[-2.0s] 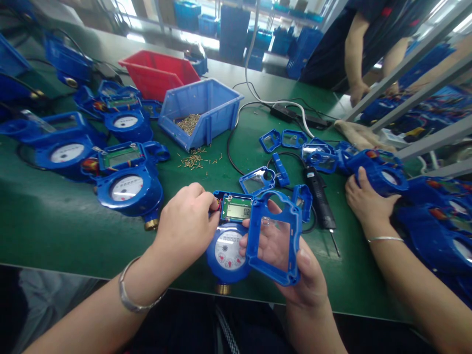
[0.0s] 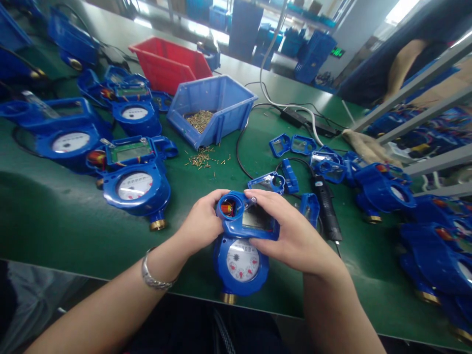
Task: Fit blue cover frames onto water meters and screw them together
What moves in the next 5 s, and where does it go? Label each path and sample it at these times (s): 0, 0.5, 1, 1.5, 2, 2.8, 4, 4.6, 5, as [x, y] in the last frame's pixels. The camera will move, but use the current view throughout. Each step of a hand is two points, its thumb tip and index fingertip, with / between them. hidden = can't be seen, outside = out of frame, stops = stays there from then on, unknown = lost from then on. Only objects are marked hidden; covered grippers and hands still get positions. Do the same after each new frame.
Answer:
blue water meter with brass fittings: [241, 256] [240, 256] [241, 255] [241, 255] [243, 256] [246, 254] [260, 219] [237, 239] [237, 244]
blue cover frame with window and round port: [249, 216] [247, 215] [247, 216] [246, 214] [247, 215] [249, 217] [255, 257] [235, 277] hidden
left hand: [238, 219]/[240, 199] [241, 223]/[242, 198] [226, 228]/[236, 191] [243, 227]/[229, 190] [224, 204]/[228, 192] [248, 221]/[235, 201] [242, 259]/[235, 186] [215, 219]/[223, 222] [231, 242]/[234, 238]
right hand: [251, 235]/[244, 196] [252, 236]/[242, 198] [252, 233]/[241, 197] [247, 233]/[239, 195] [242, 237]/[240, 198] [272, 194]/[259, 191] [270, 259]/[268, 197] [261, 266]/[255, 244] [267, 293]/[257, 270]

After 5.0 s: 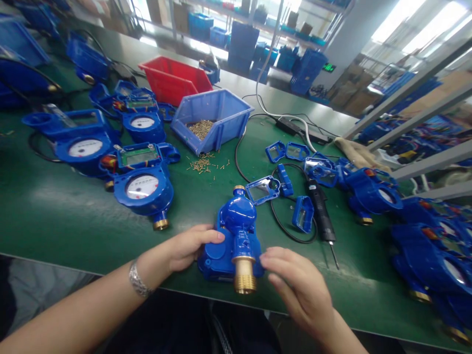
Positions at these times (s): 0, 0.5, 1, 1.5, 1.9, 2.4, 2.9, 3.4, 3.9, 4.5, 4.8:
blue water meter with brass fittings: [235, 241] [229, 240] [223, 233] [220, 231] [221, 228] [225, 219] stops
handful of small brass screws: [201, 164] [201, 164] [201, 164] [195, 166] [221, 166] [247, 163] [256, 170] [255, 214] [253, 216] [248, 217] [249, 214]
left hand: [229, 238]/[232, 236] [226, 241]/[233, 233] [217, 232]/[229, 228] [210, 227]/[225, 224] [209, 225]/[221, 222] [213, 217]/[223, 218] [214, 217]/[223, 220] [214, 218]/[227, 218] stops
right hand: [261, 281]/[252, 261] [237, 243]/[237, 241] [240, 213]/[218, 209] [194, 170]/[180, 167] [216, 170]/[216, 171] [241, 153]/[241, 154] [254, 159]/[257, 160] [254, 206]/[256, 206] [253, 216]/[251, 209] [240, 218]/[246, 219] [246, 218]/[245, 211]

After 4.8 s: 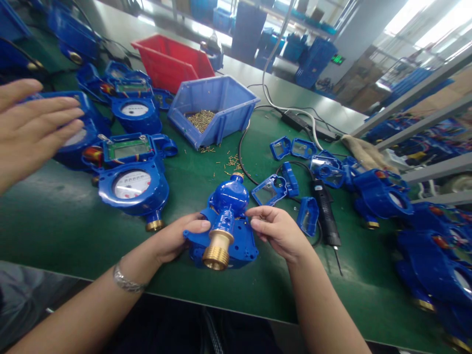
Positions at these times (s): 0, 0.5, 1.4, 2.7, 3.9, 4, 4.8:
handful of small brass screws: [252, 218] [269, 236] [265, 242] [271, 259] hidden hidden hidden
left hand: [214, 224]/[228, 223] [214, 226]/[223, 227] [213, 226]/[222, 225] [226, 229]/[227, 226] [228, 230]/[231, 226] [228, 231]/[231, 226] [216, 229]/[222, 226]
right hand: [249, 223]/[248, 215] [269, 228]/[269, 228] [264, 245]/[270, 229] [273, 253]/[277, 243] [221, 269]/[231, 262] [225, 272]/[237, 261] [254, 164]/[257, 149]

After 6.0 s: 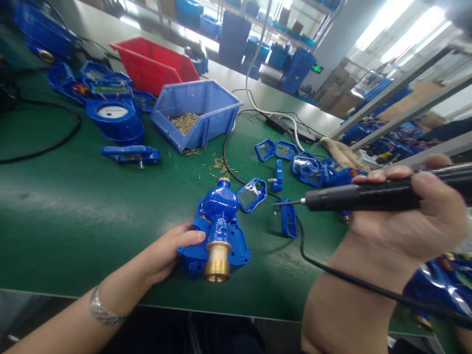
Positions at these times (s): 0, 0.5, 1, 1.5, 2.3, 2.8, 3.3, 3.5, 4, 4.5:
blue water meter with brass fittings: [217, 232] [213, 224] [213, 214] [217, 229] [220, 245] [221, 240] [221, 227] [222, 223] [217, 235] [207, 260]
black electric screwdriver: [391, 195] [302, 156] [286, 170] [289, 179] [375, 261] [355, 247] [322, 225] [319, 228] [324, 231] [378, 261]
right hand: [408, 178]/[427, 162] [266, 175]/[281, 155] [259, 184]/[269, 172] [259, 187]/[274, 171] [378, 240]/[409, 205] [340, 238]/[363, 208] [291, 228]/[306, 208] [290, 228]/[305, 209] [291, 234]/[306, 211] [353, 227]/[381, 189]

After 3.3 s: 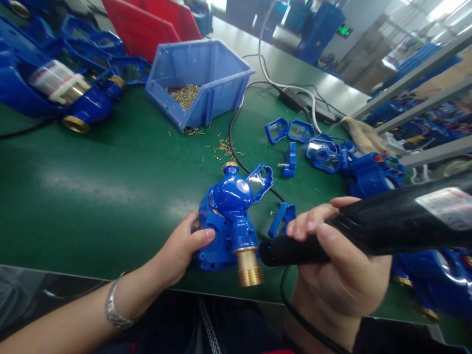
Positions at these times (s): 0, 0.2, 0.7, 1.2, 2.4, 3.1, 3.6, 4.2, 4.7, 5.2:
blue water meter with brass fittings: [229, 226] [229, 226] [228, 225] [227, 227] [239, 227] [236, 216] [236, 216] [238, 222] stops
black electric screwdriver: [365, 228] [352, 225] [372, 245] hidden hidden hidden hidden hidden hidden hidden
single brass screw: hidden hidden hidden hidden hidden hidden hidden [203, 159] [223, 203] [233, 223]
left hand: [218, 229]/[216, 213] [218, 229]/[216, 214] [219, 231]/[217, 213] [220, 233]/[221, 220] [227, 229]/[229, 216] [227, 232]/[225, 215] [229, 232]/[226, 217] [205, 160]/[207, 164] [223, 199]/[223, 203] [228, 217]/[229, 225]

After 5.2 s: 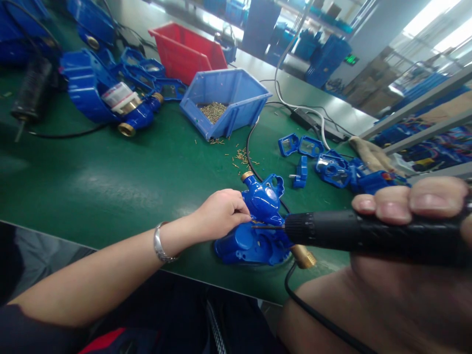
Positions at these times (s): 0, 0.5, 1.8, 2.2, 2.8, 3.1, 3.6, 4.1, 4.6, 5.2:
blue water meter with brass fittings: [257, 222] [255, 224] [248, 224] [249, 215] [255, 220] [247, 225] [243, 230] [238, 229] [262, 240] [268, 242]
black electric screwdriver: [383, 234] [370, 189] [327, 165] [468, 239] [338, 213] [342, 222] stops
blue cover frame with window: [298, 236] [298, 236] [298, 236] [298, 236] [298, 236] [298, 236] [297, 193] [291, 193] stops
left hand: [248, 216]/[248, 223] [244, 221]/[236, 208] [250, 230]/[242, 215] [237, 221]/[232, 213] [258, 197]/[260, 192] [302, 218]/[290, 198] [288, 218]/[274, 207] [285, 216]/[272, 209] [245, 207]/[251, 201] [288, 221]/[271, 217]
right hand: outside [342, 177]/[376, 151] [278, 176]/[296, 160] outside [338, 191]/[340, 192] [311, 232]/[318, 234] [274, 211]/[270, 194] [218, 254]/[275, 228] [256, 283]/[292, 219] [263, 277]/[284, 212]

